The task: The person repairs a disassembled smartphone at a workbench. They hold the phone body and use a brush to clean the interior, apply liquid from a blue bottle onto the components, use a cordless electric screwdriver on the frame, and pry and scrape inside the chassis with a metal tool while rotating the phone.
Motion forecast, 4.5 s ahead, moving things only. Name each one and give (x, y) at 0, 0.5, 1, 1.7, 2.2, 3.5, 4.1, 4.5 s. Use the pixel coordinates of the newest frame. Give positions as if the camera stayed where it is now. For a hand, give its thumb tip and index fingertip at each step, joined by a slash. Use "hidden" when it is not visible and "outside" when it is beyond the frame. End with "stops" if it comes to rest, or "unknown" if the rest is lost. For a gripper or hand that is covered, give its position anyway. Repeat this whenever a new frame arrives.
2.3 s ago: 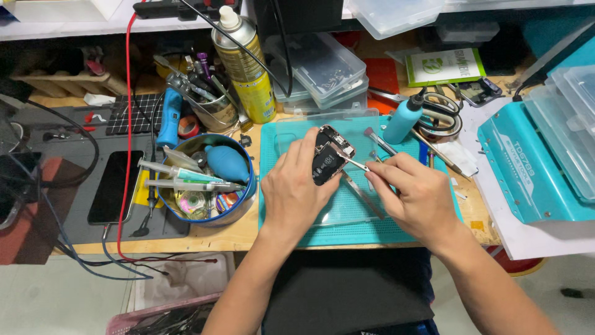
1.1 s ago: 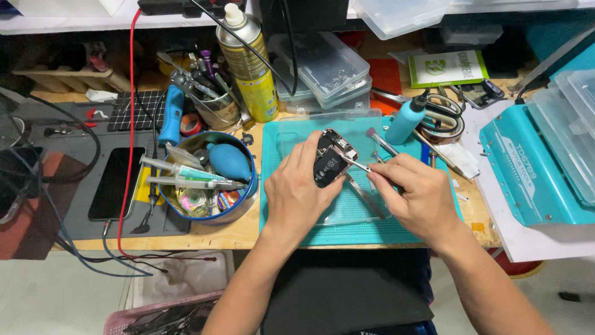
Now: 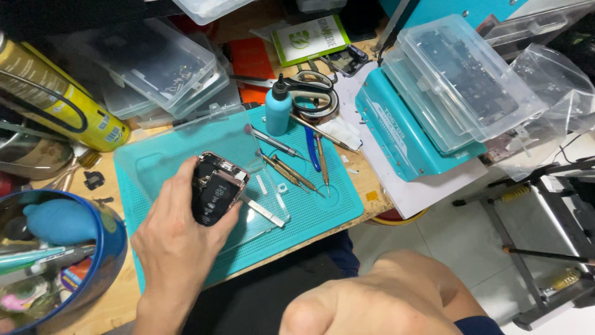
opened smartphone body: (217, 191) (211, 180) (214, 177) (215, 178) (213, 179) (220, 178) stops
dark-handled metal scraper: hidden (262, 165) (253, 172) (254, 173) (253, 173) (253, 178) (254, 176) (257, 175)
left hand: (235, 202)/(194, 157) (233, 193)/(181, 151) (236, 192)/(180, 150) (237, 193)/(184, 150) (236, 192)/(181, 148) (241, 194)/(186, 150) (243, 194)/(191, 150) (242, 199)/(193, 152)
right hand: outside (264, 172)/(258, 159) (265, 179)/(263, 169) (265, 180)/(263, 172) (264, 181)/(264, 172) (259, 187)/(254, 171) (260, 180)/(258, 170) (267, 181)/(268, 180)

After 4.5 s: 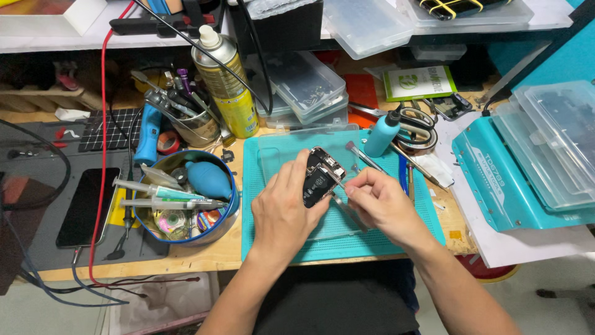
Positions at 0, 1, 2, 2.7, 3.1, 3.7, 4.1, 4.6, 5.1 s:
opened smartphone body: (320, 178) (312, 178) (313, 175) (309, 174) (306, 175) (307, 166) (299, 175) (320, 180) (315, 148)
dark-handled metal scraper: (341, 184) (338, 188) (335, 185) (358, 166) (381, 162) (389, 172) (385, 169) stops
flat metal pry strip: (346, 207) (346, 207) (346, 207) (346, 207) (346, 207) (346, 207) (351, 170) (365, 173) (369, 167)
left hand: (328, 199)/(306, 149) (320, 201)/(296, 151) (321, 195)/(296, 146) (323, 189)/(292, 146) (322, 184)/(288, 146) (322, 190)/(289, 131) (307, 199)/(284, 135) (323, 202)/(319, 140) (313, 191)/(236, 127)
right hand: (348, 192)/(350, 192) (340, 193)/(343, 185) (336, 190)/(339, 185) (354, 177)/(353, 175) (381, 178)/(373, 172) (378, 183)/(389, 175) (359, 189)/(364, 191) (360, 181)/(355, 185) (367, 164)/(361, 172)

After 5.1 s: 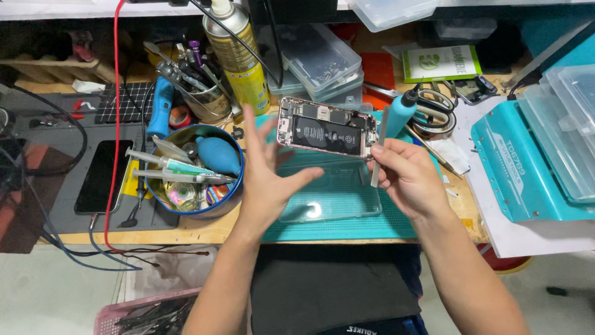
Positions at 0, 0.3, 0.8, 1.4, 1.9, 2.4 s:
opened smartphone body: (325, 128) (314, 150) (318, 161) (322, 163) (325, 164) (317, 169)
flat metal pry strip: (379, 147) (368, 159) (380, 190) (363, 197) (363, 197) (361, 187)
left hand: (321, 171)/(246, 103) (329, 181)/(309, 120) (333, 183)/(313, 131) (339, 187)/(317, 133) (339, 190)/(321, 133) (335, 197)/(311, 145)
right hand: (379, 147)/(372, 155) (366, 164)/(359, 169) (345, 188)/(352, 182) (331, 199)/(338, 194) (332, 198)/(338, 193) (329, 199)/(334, 189)

